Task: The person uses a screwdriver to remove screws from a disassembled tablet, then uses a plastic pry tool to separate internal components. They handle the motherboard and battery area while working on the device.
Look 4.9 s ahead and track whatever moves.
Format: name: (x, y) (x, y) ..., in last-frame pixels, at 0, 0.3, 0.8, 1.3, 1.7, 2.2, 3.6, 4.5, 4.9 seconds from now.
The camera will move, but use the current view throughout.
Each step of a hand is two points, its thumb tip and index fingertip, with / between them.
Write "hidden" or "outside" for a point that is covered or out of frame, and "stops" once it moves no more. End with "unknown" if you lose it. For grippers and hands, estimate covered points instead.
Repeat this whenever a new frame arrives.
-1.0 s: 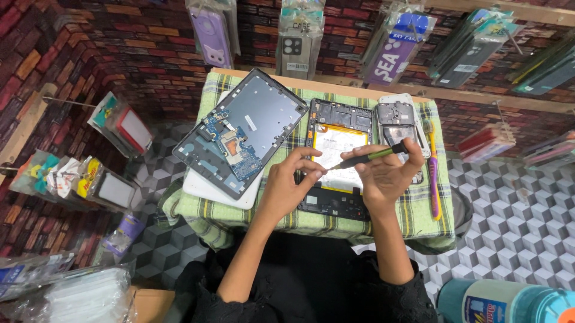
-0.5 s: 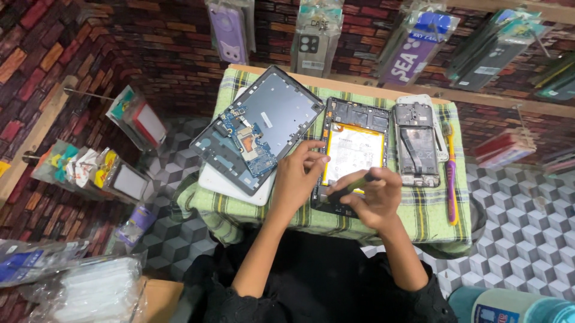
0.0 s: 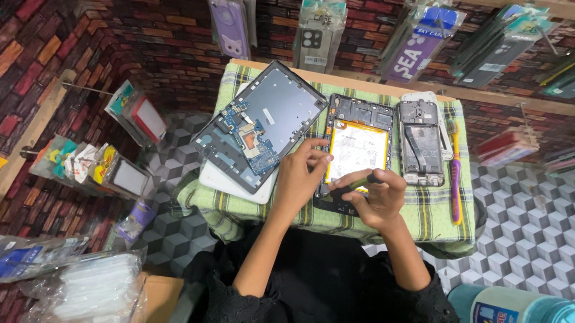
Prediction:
black and green precision screwdriver: (354, 185) (352, 185) (335, 188) (334, 190) (337, 188) (336, 183) (336, 181) (388, 162) (399, 157)
left hand: (329, 158)/(326, 143) (330, 158)/(327, 143) (334, 165)/(329, 145) (331, 162)/(329, 144) (332, 161)/(328, 145) (331, 161)/(329, 144) (332, 157)/(329, 142) (332, 157)/(330, 144) (296, 112)/(300, 103)
right hand: (344, 194)/(375, 170) (343, 194)/(371, 169) (330, 198)/(343, 178) (333, 200)/(347, 181) (333, 195)/(352, 178) (331, 199)/(357, 176) (332, 198)/(359, 172) (375, 169)/(430, 142) (385, 161)/(445, 151)

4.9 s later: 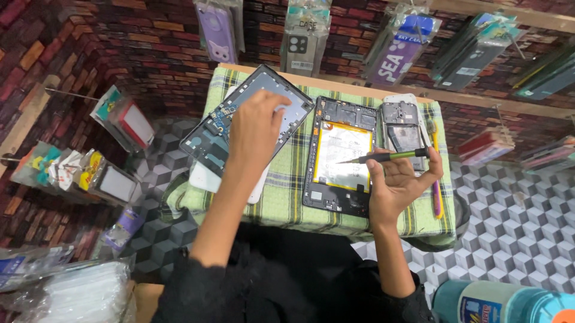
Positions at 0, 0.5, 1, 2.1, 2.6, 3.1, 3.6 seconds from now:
black and green precision screwdriver: (385, 157) (381, 158) (383, 158) (388, 161) (382, 167) stops
left hand: (284, 115)/(288, 106) (276, 115)/(277, 117) (273, 116)/(280, 114) (330, 175)/(323, 173) (330, 174)/(323, 162) (331, 174)/(327, 162) (333, 174)/(333, 163)
right hand: (371, 161)/(426, 150) (367, 163)/(423, 149) (369, 162)/(427, 148) (373, 164)/(432, 159) (367, 170)/(427, 163) stops

